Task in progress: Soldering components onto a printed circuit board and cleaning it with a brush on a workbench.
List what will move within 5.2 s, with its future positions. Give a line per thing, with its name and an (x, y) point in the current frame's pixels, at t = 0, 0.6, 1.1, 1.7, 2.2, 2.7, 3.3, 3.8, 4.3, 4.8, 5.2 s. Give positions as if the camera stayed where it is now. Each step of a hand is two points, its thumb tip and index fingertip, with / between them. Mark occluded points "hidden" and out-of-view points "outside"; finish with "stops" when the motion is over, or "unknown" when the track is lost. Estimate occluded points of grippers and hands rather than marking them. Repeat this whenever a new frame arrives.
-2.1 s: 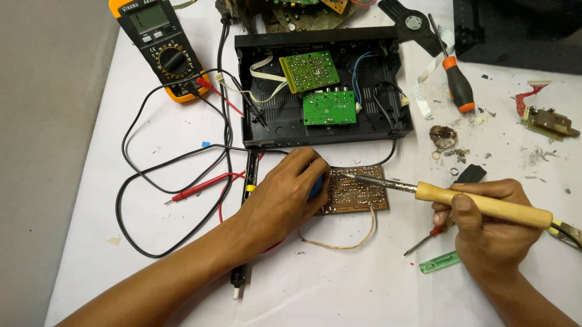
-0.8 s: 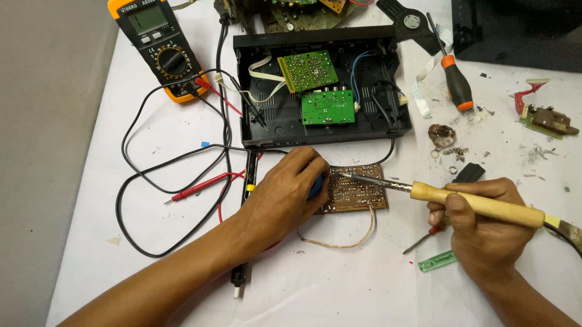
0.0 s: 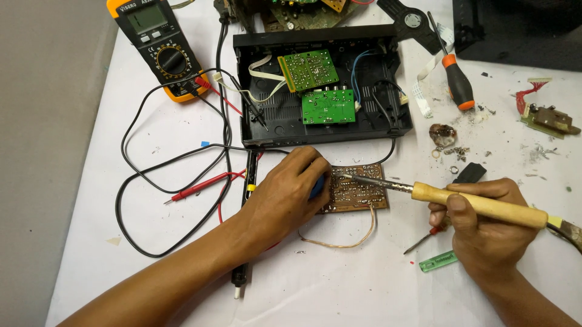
wooden-handled soldering iron: (443, 196) (442, 196) (442, 196) (443, 195) (442, 195) (442, 195) (464, 190) (521, 171) (533, 164) outside (574, 145)
blue solder wire spool: (316, 185) (317, 186) (317, 186) (311, 181) (305, 176) (304, 175) (298, 171) (287, 168) (290, 174) (299, 171) (297, 185)
left hand: (328, 178)/(325, 175) (329, 178)/(325, 176) (328, 179)/(325, 177) (328, 174)/(323, 170) (323, 173)/(318, 167) (322, 171)/(316, 168) (313, 166)/(313, 163) (308, 173)/(302, 165) (310, 170)/(309, 168) (316, 165)/(318, 165) (323, 175)/(323, 174)
right hand: (453, 191)/(459, 190) (454, 191)/(458, 190) (453, 192)/(459, 191) (454, 191)/(461, 190) (454, 190)/(461, 190) (455, 190)/(461, 190) (483, 187)/(494, 184) (561, 173)/(544, 170) (579, 164)/(553, 161) outside outside

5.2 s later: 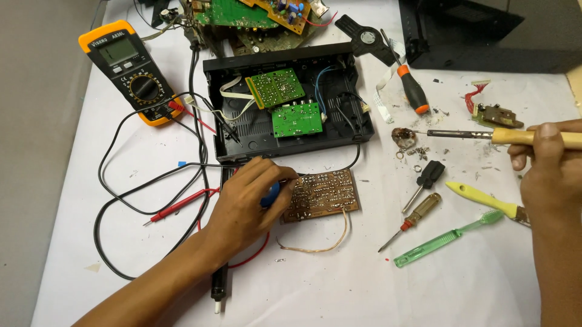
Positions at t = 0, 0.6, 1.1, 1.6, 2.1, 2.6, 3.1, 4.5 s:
wooden-handled soldering iron: (518, 137) (504, 142) (503, 142) (511, 141) (501, 144) (521, 143) (451, 182) (407, 193)
blue solder wire spool: (269, 193) (270, 191) (272, 193) (273, 193) (273, 193) (280, 196) (281, 186) (283, 188)
right hand: (553, 122)/(539, 133) (532, 126)/(531, 136) (530, 126)/(530, 135) (546, 127)/(530, 138) (528, 127)/(523, 139) (558, 137)/(535, 141) (475, 172)/(469, 177) (413, 195)/(420, 187)

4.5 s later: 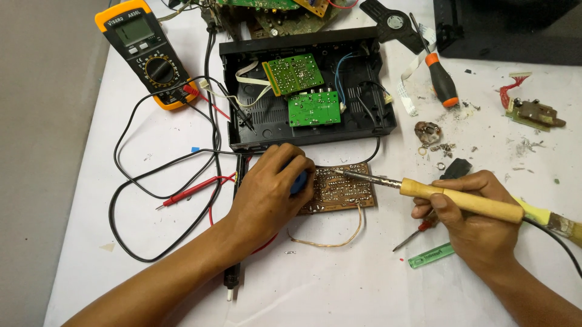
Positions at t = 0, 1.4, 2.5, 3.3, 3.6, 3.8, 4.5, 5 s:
right hand: (435, 195)/(442, 187) (433, 195)/(441, 188) (437, 187)/(443, 185) stops

